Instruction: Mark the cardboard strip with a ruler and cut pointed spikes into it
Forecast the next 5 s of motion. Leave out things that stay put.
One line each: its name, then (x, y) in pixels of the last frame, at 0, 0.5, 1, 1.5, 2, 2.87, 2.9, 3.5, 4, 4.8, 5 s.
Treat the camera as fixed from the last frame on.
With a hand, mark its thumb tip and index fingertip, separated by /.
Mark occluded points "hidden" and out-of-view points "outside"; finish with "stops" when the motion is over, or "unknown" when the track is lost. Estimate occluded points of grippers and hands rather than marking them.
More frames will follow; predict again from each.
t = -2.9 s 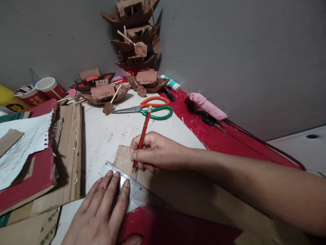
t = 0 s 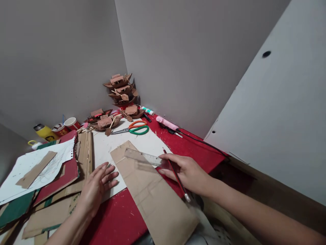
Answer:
red and black pencil: (176, 174) (166, 169) (177, 157) (157, 141) (159, 148) (151, 151) (151, 151) (159, 153) (159, 162) (150, 150) (143, 148)
clear plastic ruler: (146, 159) (143, 151) (146, 129) (136, 127) (137, 135) (130, 145) (130, 145) (134, 146) (134, 156) (138, 168) (137, 167)
wide brown cardboard strip: (145, 184) (148, 188) (142, 180) (147, 179) (144, 190) (160, 183) (160, 183) (158, 178) (160, 171) (158, 167) (159, 166)
left hand: (107, 166)/(109, 163) (133, 163)/(128, 167) (127, 163)/(123, 162) (134, 166)/(131, 158) (123, 173)/(113, 163) (131, 183)/(124, 176) (130, 183)/(125, 176) (146, 208)/(144, 179) (159, 211)/(153, 177) (139, 198)/(134, 170) (137, 197)/(134, 170)
right hand: (160, 170)/(158, 160) (152, 165)/(152, 161) (159, 151)/(159, 146) (142, 144)/(142, 139) (145, 149)/(146, 144) (141, 153)/(140, 150) (141, 153)/(140, 149) (148, 155)/(145, 147) (149, 164)/(143, 153) (139, 149)/(134, 144) (135, 149)/(129, 144)

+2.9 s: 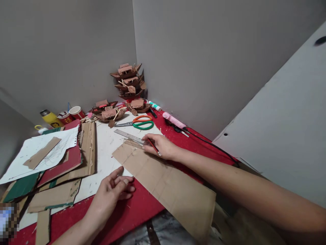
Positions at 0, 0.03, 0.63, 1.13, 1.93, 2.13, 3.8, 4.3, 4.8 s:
red and black pencil: (154, 146) (154, 146) (162, 149) (161, 158) (153, 145) (145, 142) (147, 144) stops
clear plastic ruler: (132, 138) (132, 138) (137, 140) (136, 150) (140, 165) (138, 164) hidden hidden (135, 170)
wide brown cardboard strip: (159, 179) (160, 179) (158, 173) (160, 167) (159, 162) (160, 162) (155, 157) stops
left hand: (131, 176)/(124, 168) (130, 176)/(124, 168) (142, 201)/(144, 173) (155, 205)/(153, 172) (137, 190)/(134, 163) (135, 189)/(134, 163) unknown
right hand: (143, 148)/(143, 144) (143, 148)/(143, 144) (150, 150)/(148, 142) (150, 159)/(145, 148) (141, 143)/(137, 138) (137, 143)/(131, 137) (140, 144)/(133, 139) stops

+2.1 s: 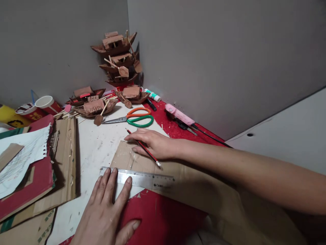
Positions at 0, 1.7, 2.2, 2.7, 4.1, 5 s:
clear plastic ruler: (136, 179) hidden hidden (132, 185) (128, 183) (122, 182)
wide brown cardboard strip: (168, 178) (160, 173) stops
right hand: (133, 150)/(125, 141) (136, 150)/(127, 143) (136, 150)/(127, 144) (136, 150)/(127, 144) (138, 145)/(127, 144) (140, 146)/(129, 144)

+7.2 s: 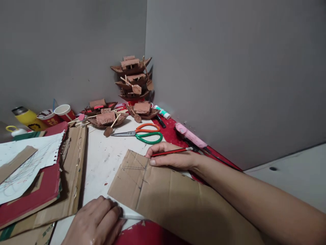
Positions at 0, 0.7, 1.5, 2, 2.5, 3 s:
red and black pencil: (169, 152) (201, 154) (192, 159) (163, 137) (163, 143) (156, 163)
clear plastic ruler: (117, 213) (103, 204) (107, 203) (110, 202) (126, 221) (126, 225)
wide brown cardboard strip: (176, 200) (148, 204) (140, 234) (194, 222) (187, 197) (182, 204)
left hand: (121, 216)/(123, 214) (105, 203)/(106, 193) (113, 231)/(120, 216) (112, 215)/(112, 194) (113, 232)/(120, 220) (115, 233)/(129, 221)
right hand: (149, 163)/(148, 159) (155, 133)/(156, 130) (154, 146)/(151, 144) (143, 145)/(148, 147) (148, 147)/(149, 151) (143, 161)/(138, 155)

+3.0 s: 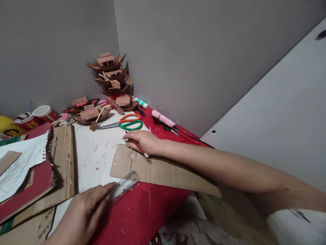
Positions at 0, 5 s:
red and black pencil: (138, 145) (153, 163)
wide brown cardboard strip: (158, 169) (153, 163)
right hand: (127, 145)/(123, 142) (146, 171)/(143, 169)

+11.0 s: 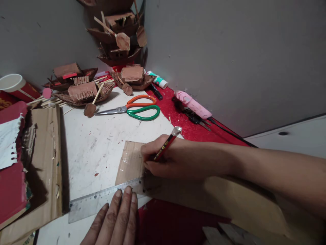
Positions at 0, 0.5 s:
red and black pencil: (163, 149) (195, 128)
right hand: (151, 167)/(162, 172) (156, 138)/(153, 147)

